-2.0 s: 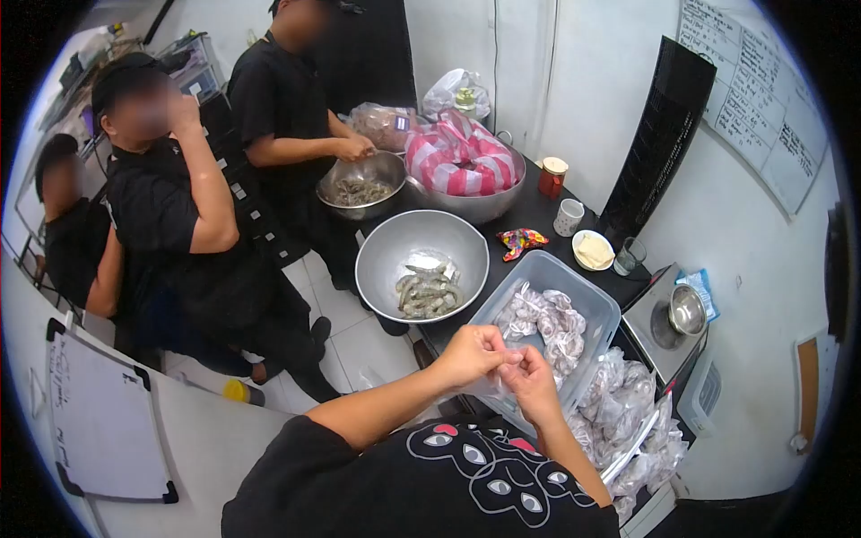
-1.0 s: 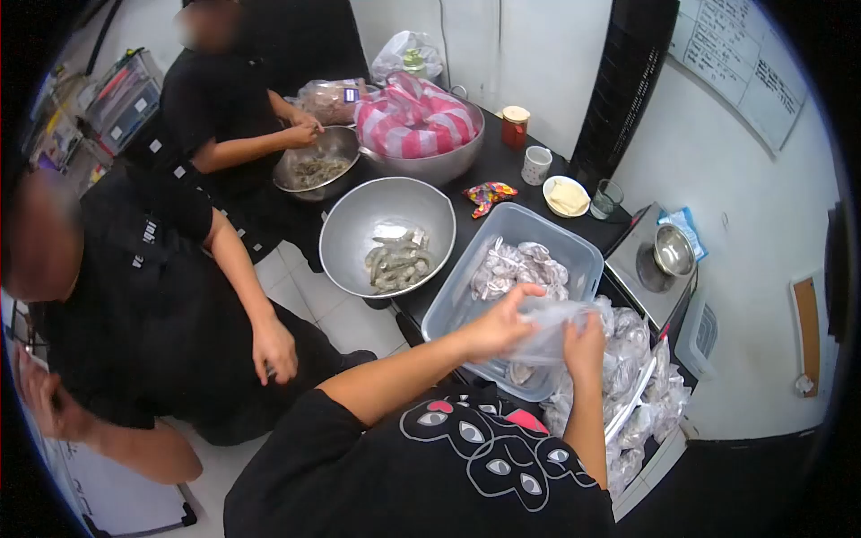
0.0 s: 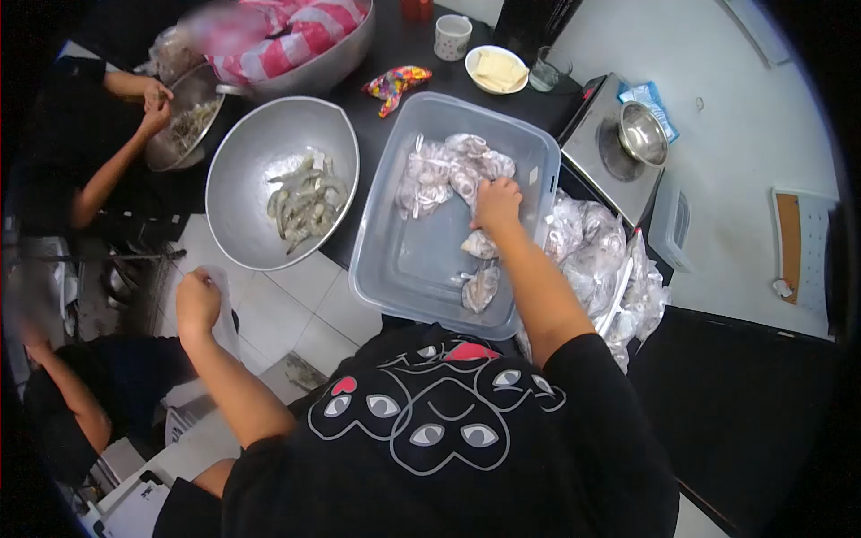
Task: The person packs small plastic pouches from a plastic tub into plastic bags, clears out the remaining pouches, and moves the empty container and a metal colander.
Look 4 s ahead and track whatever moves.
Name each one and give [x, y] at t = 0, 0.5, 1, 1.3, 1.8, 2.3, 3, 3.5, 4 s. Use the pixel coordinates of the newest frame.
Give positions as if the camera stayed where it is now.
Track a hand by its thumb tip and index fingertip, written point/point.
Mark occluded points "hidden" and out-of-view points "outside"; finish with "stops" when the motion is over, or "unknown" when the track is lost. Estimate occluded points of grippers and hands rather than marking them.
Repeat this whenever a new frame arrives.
clear plastic bag: [223, 316] [228, 322] [230, 337] [240, 350] [243, 363] [265, 373] [364, 279] [414, 242] [412, 296]
bunch of small filled pouches: [484, 222] [478, 237] [476, 241] [464, 238] [443, 234] [417, 249] [467, 372] [429, 233] hidden
left hand: [207, 283]/[208, 278] [209, 292]/[209, 285] [212, 310]/[211, 305] [222, 325]/[221, 316] [223, 336]/[223, 329] [261, 338]/[267, 332] [373, 250]/[411, 192] [435, 349]/[462, 293] [369, 317]/[361, 266]
right hand: [479, 214]/[492, 187] [471, 218]/[468, 203] [479, 252]/[466, 220] [463, 243]/[451, 218] [450, 236]/[439, 212] [424, 269]/[417, 240] [511, 324]/[432, 319] [414, 245]/[396, 236] [448, 288]/[437, 273]

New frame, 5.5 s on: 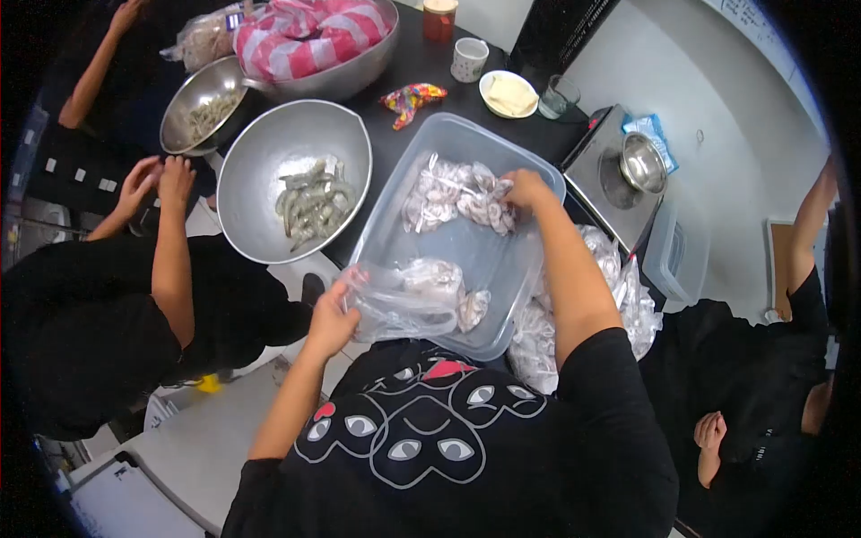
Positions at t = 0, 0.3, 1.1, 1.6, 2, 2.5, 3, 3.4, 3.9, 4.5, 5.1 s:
clear plastic bag: [404, 299] [394, 299] [369, 301] [382, 298] [390, 301] [383, 293] [386, 301] [412, 324] [385, 282] [498, 263] [465, 354]
bunch of small filled pouches: [430, 280] [433, 285] [402, 288] [410, 293] [410, 301] [398, 293] [407, 300] hidden hidden hidden hidden
bunch of small filled pouches: [495, 206] [487, 208] [490, 234] [453, 247] [470, 271] [410, 288] hidden hidden hidden hidden hidden
small filled pouch: [472, 309] [472, 309] [472, 309] [472, 309] [472, 309] [472, 309] [464, 308] [423, 333] hidden hidden hidden
left hand: [354, 317]/[363, 279] [336, 315]/[336, 263] [315, 317]/[318, 260] [321, 311]/[334, 260] [353, 312]/[361, 244] [349, 314]/[339, 244] [342, 311]/[339, 246] [367, 333]/[375, 256] [332, 301]/[323, 233] [340, 217]/[332, 211] [564, 275]/[551, 180]
right hand: [506, 202]/[501, 183] [508, 216]/[508, 194] [498, 228]/[491, 216] [444, 262]/[451, 238] [479, 269]/[458, 253] [422, 295]/[417, 267] [471, 317]/[465, 306] [421, 315]/[400, 314] [430, 306]/[435, 283] [601, 233]/[609, 224] [484, 287]/[479, 232]

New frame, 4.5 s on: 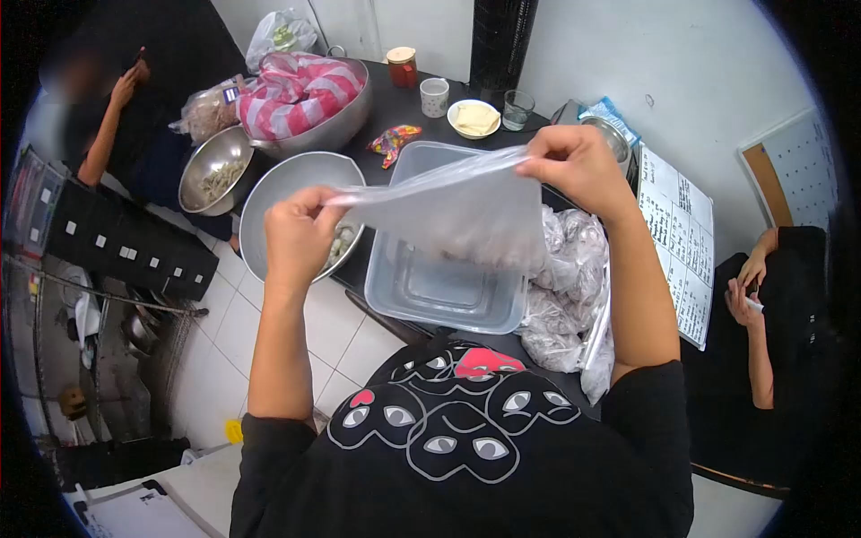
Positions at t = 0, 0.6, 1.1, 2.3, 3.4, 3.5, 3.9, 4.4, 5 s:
clear plastic bag: [457, 208] [432, 245] [479, 262] [544, 289] [690, 210] [630, 308] [545, 218] [550, 234] [575, 265]
left hand: [342, 202]/[336, 201] [447, 142]/[421, 101] [510, 276]/[505, 247] [541, 235]/[550, 258] [623, 248]/[624, 256] [581, 255]/[582, 264] [510, 223]/[517, 226] [505, 216]/[513, 211] [541, 243]/[535, 226]
right hand: [525, 164]/[533, 158] [439, 208]/[428, 176] [391, 167]/[395, 155] [608, 97]/[590, 90] [578, 255]/[545, 249] [607, 240]/[592, 237] [506, 249]/[512, 240] [515, 234]/[525, 229] [557, 278]/[586, 241]

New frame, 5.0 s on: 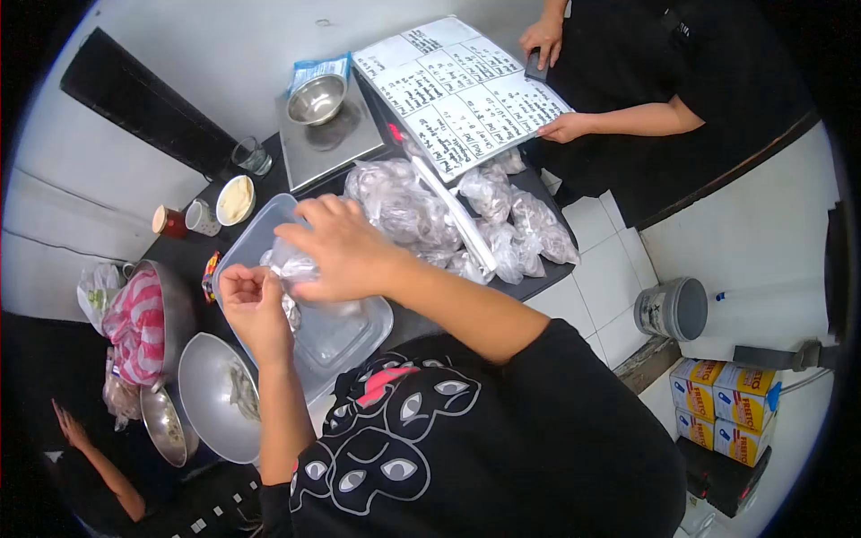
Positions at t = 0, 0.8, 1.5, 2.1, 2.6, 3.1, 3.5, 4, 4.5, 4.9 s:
clear plastic bag: [293, 262] [468, 236] [492, 196] [474, 191] [474, 191] [474, 191] [474, 191] hidden hidden hidden
clear plastic bag: hidden hidden hidden hidden [396, 229] [315, 259] [285, 314] [283, 393] [295, 442] [278, 422]
white roll of plastic bags: [452, 211] [452, 211] [452, 211] [428, 215] [427, 230] [417, 250] [411, 258] [449, 214] [445, 226] [445, 226]
left hand: [273, 272]/[251, 273] [429, 294]/[423, 254] [323, 300]/[321, 296] [372, 284]/[378, 277] [387, 218]/[390, 219] [195, 221]/[207, 225] [152, 314]/[161, 312] [210, 411]/[212, 416] [240, 381]/[230, 384] [229, 398]/[239, 400]
right hand: [305, 280]/[287, 230] [470, 280]/[463, 228] [503, 220]/[506, 192] [447, 216]/[441, 210] [461, 207]/[406, 224] [456, 201]/[402, 219] [410, 241]/[404, 239] [456, 227]/[464, 214] [272, 401]/[265, 389] [237, 354]/[226, 347]

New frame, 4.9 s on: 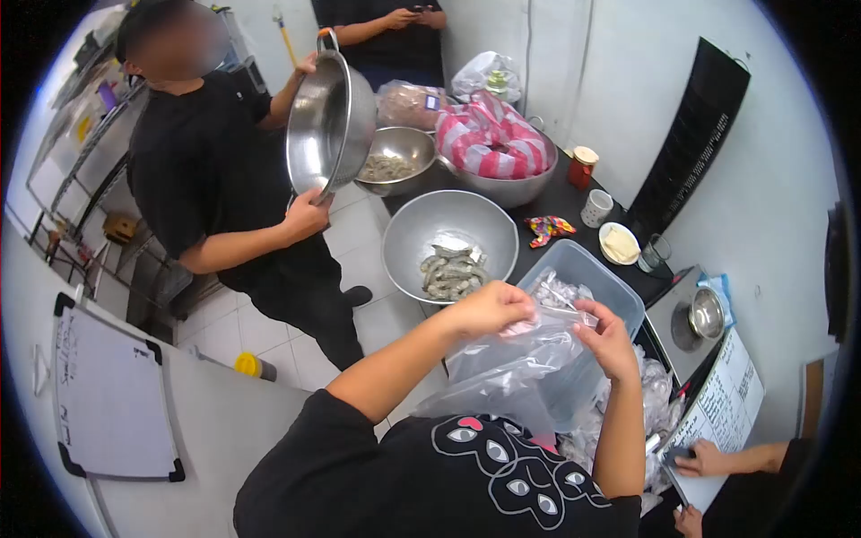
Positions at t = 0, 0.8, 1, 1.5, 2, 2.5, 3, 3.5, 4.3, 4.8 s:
clear plastic bag: [509, 363] [583, 372] [590, 381] [590, 395] [585, 414] [582, 392] [590, 388] [530, 397] [529, 404] [533, 404]
left hand: [535, 316]/[529, 323] [586, 344]/[580, 344] [582, 351]/[579, 351] [571, 376]/[565, 375] [580, 394]/[576, 387] [548, 342]/[544, 345] [542, 395]/[549, 396] [504, 388]/[506, 383] stops
right hand: [577, 328]/[579, 312] [591, 350]/[587, 343] [590, 359]/[585, 355] [582, 386]/[588, 378] [594, 400]/[594, 397] [633, 404]/[634, 397] [608, 406]/[630, 373] [549, 428]/[544, 416] [552, 337]/[543, 318] [547, 346]/[556, 319]

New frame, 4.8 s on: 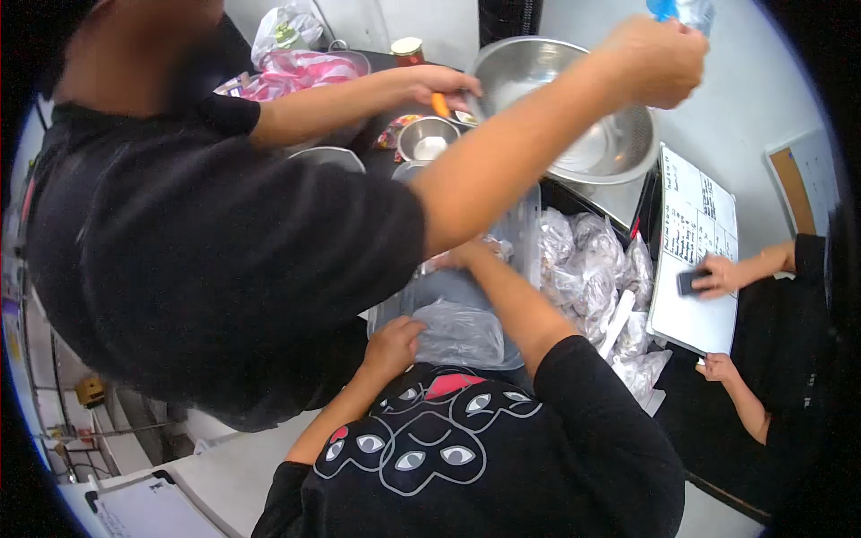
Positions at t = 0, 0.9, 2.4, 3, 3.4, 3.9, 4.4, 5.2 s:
clear plastic bag: [457, 334] [461, 334] [435, 309] [416, 338] [423, 337] [424, 332] [420, 381] [675, 351]
bunch of small filled pouches: [421, 227] [437, 222] [452, 312] [428, 351] [437, 371] hidden hidden hidden
bunch of small filled pouches: [462, 223] [462, 223] [462, 223] [472, 285] [491, 278] [425, 332] hidden hidden
left hand: [412, 339]/[421, 328] [416, 335]/[425, 327] [410, 334]/[409, 274] [382, 369]/[384, 313] [399, 359]/[394, 300] [409, 365]/[410, 304] [407, 417]/[426, 388] [472, 404]/[479, 387]
right hand: [445, 263]/[441, 229] [445, 228]/[438, 208] [443, 326]/[447, 294] [450, 296]/[459, 265] [479, 273]/[471, 256] [416, 337]/[428, 305] [420, 376]/[427, 349] [695, 349]/[705, 337]

